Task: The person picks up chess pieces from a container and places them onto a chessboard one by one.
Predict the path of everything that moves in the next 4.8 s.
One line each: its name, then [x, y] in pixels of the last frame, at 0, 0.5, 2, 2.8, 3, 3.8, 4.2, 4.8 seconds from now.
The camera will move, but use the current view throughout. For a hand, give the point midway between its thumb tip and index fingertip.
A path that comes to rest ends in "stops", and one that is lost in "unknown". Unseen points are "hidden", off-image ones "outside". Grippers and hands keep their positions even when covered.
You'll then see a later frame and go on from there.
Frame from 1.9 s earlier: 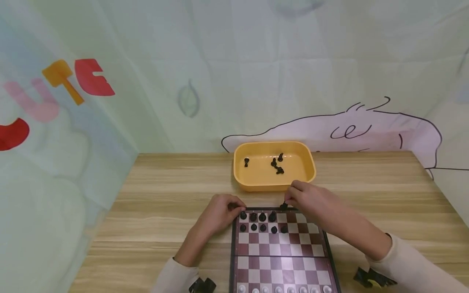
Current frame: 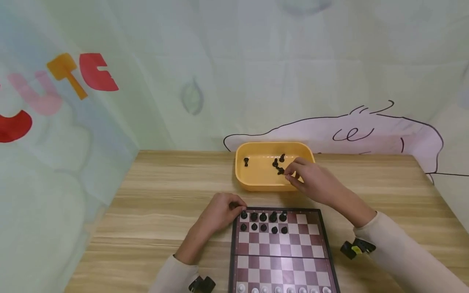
black chess pawn: [281, 170] hidden [287, 172] [300, 172] [301, 179] [297, 220] [294, 227] [295, 229]
right hand: [277, 178] [270, 171] [277, 170] [290, 172] [293, 179] [289, 218] [285, 224] [287, 226]

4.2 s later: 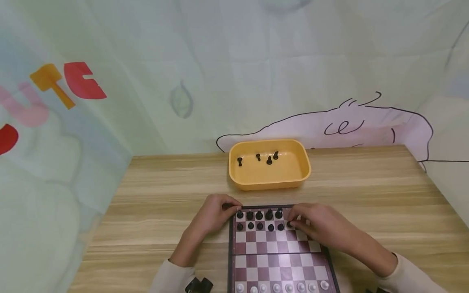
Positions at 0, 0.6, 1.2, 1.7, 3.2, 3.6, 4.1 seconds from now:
right hand: [280, 221] [282, 223] [282, 222] [281, 202] [262, 158] stops

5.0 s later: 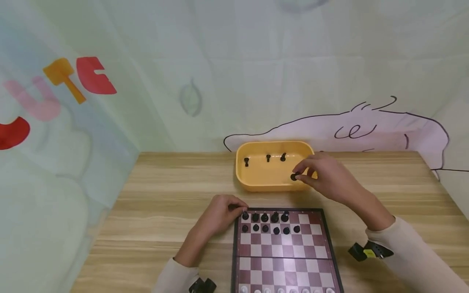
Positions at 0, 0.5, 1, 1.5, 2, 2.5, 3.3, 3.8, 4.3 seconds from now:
black chess bishop: [295, 176] [300, 195] [297, 212] [295, 217] stops
right hand: [287, 176] [292, 196] [287, 210] [287, 214] [286, 217] [286, 213] [286, 181] [281, 163] unknown

